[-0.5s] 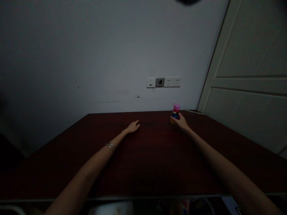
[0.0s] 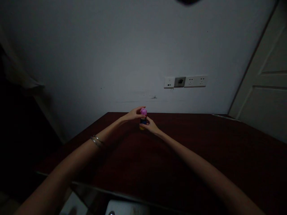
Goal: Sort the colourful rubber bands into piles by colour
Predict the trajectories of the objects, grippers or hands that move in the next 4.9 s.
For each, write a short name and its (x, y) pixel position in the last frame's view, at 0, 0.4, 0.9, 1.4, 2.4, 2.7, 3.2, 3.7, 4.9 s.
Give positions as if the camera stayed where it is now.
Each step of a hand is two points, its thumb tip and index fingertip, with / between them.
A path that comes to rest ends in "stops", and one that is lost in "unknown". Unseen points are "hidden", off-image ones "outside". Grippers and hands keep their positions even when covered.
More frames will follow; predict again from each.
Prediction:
clear plastic rubber band bottle: (143, 121) (131, 126) stops
pink bottle cap: (143, 112) (130, 118) stops
bunch of blue rubber bands: (143, 122) (137, 125) (131, 129) stops
left hand: (145, 116)/(146, 107) (132, 122)/(133, 117) (134, 123)/(132, 118) (130, 121)/(135, 117) (130, 124)/(135, 116) (127, 122)/(135, 115) stops
right hand: (140, 125)/(141, 117) (128, 130)/(129, 123) (128, 132)/(129, 124) stops

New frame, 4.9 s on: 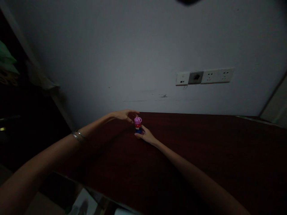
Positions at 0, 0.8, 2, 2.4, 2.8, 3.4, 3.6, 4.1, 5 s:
clear plastic rubber band bottle: (139, 128) (138, 128) (138, 128) (138, 128) (139, 128) (139, 128) (139, 128) (139, 129) (142, 121)
pink bottle cap: (137, 120) (137, 120) (137, 120) (136, 115) (128, 123) (129, 131) (128, 132) stops
bunch of red rubber bands: (138, 125) (138, 125) (138, 125) (138, 123) (138, 124) (138, 124) (138, 124) (138, 124) (137, 118)
bunch of black rubber bands: hidden hidden hidden hidden hidden (139, 128) (139, 128) (139, 128) (140, 120)
bunch of blue rubber bands: (139, 131) (139, 131) (139, 131) (139, 131) (139, 131) (139, 131) (139, 131) (139, 132) (144, 122)
left hand: (133, 124)/(142, 115) (135, 124)/(144, 117) (134, 124)/(141, 118) (136, 119)/(137, 115) (128, 127)/(129, 123) (128, 135)/(129, 130) (128, 136)/(129, 131) (127, 138)/(129, 132) (132, 113)/(133, 112)

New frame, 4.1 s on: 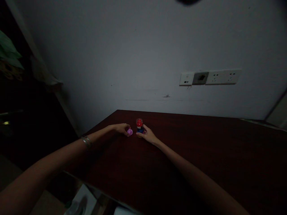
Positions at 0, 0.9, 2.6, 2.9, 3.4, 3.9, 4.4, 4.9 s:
clear plastic rubber band bottle: (140, 128) (143, 120) (143, 114) (139, 111) (141, 112) (142, 111) (140, 111) (143, 110)
bunch of red rubber bands: (139, 123) (138, 117) (142, 121) (141, 114) (143, 114) (144, 115) stops
bunch of black rubber bands: (141, 127) (142, 120) (142, 117) hidden hidden hidden hidden hidden
bunch of blue rubber bands: (140, 131) (145, 121) (143, 113) (140, 109) (141, 109) stops
left hand: (128, 137)/(130, 131) (134, 112)/(134, 111) (143, 114)/(145, 113) (139, 109)/(139, 108) (141, 109)/(142, 109) (142, 110)/(144, 110) (140, 109)/(142, 109) (143, 110)/(144, 110)
right hand: (137, 134)/(138, 128) (142, 125)/(144, 121) (152, 114)/(152, 110) (149, 118)/(147, 118) (143, 126)/(144, 114) (144, 127)/(143, 115) (146, 121)/(145, 119) (143, 126)/(147, 112)

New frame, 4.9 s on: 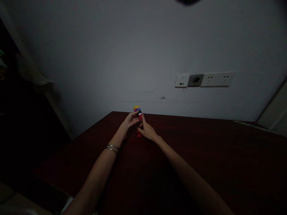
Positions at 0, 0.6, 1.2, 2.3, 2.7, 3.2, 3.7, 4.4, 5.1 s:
bunch of red rubber bands: (141, 118) (141, 121) (141, 124) (139, 135) stops
right hand: (138, 129)/(143, 115) (140, 126)/(140, 119) (141, 126)/(141, 126) (141, 129)/(140, 120) (139, 130)/(143, 116) (140, 126)/(139, 122) (139, 128)/(140, 119) (138, 126)/(136, 120) (138, 131)/(139, 125)

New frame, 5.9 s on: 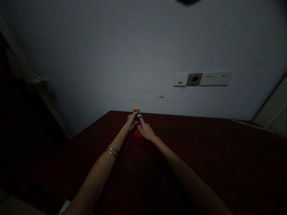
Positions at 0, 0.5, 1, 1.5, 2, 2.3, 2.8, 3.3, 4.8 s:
bunch of black rubber bands: (139, 116) (138, 117) (137, 118) (138, 117) (142, 116) (141, 118) (138, 119) (138, 119) (137, 128)
right hand: (138, 126)/(139, 118) (139, 125)/(138, 122) (137, 132)/(138, 132) (139, 136)/(136, 129) (139, 127)/(142, 115) (138, 126)/(139, 117) (139, 123)/(139, 123) (138, 129)/(139, 118) (138, 128)/(140, 123)

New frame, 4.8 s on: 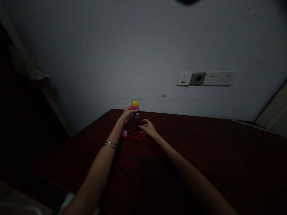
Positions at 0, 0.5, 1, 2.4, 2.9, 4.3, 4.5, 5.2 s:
clear plastic rubber band bottle: (136, 110) (144, 112) (140, 111) (144, 114) (140, 111) (135, 110) stops
bunch of blue rubber bands: (137, 113) (145, 114) (142, 116) (146, 119) (143, 116) (138, 114) stops
left hand: (138, 110)/(137, 106) (143, 111)/(145, 110) (140, 110)/(142, 109) (144, 113)/(146, 112) (141, 111)/(143, 110) (136, 107)/(137, 108) (138, 110)/(139, 109) (136, 109)/(137, 108)
right hand: (140, 126)/(142, 121) (138, 123)/(143, 114) (140, 120)/(141, 116) (137, 124)/(143, 115) (140, 121)/(140, 118) (142, 124)/(141, 116) (139, 126)/(141, 115) (140, 121)/(139, 118)

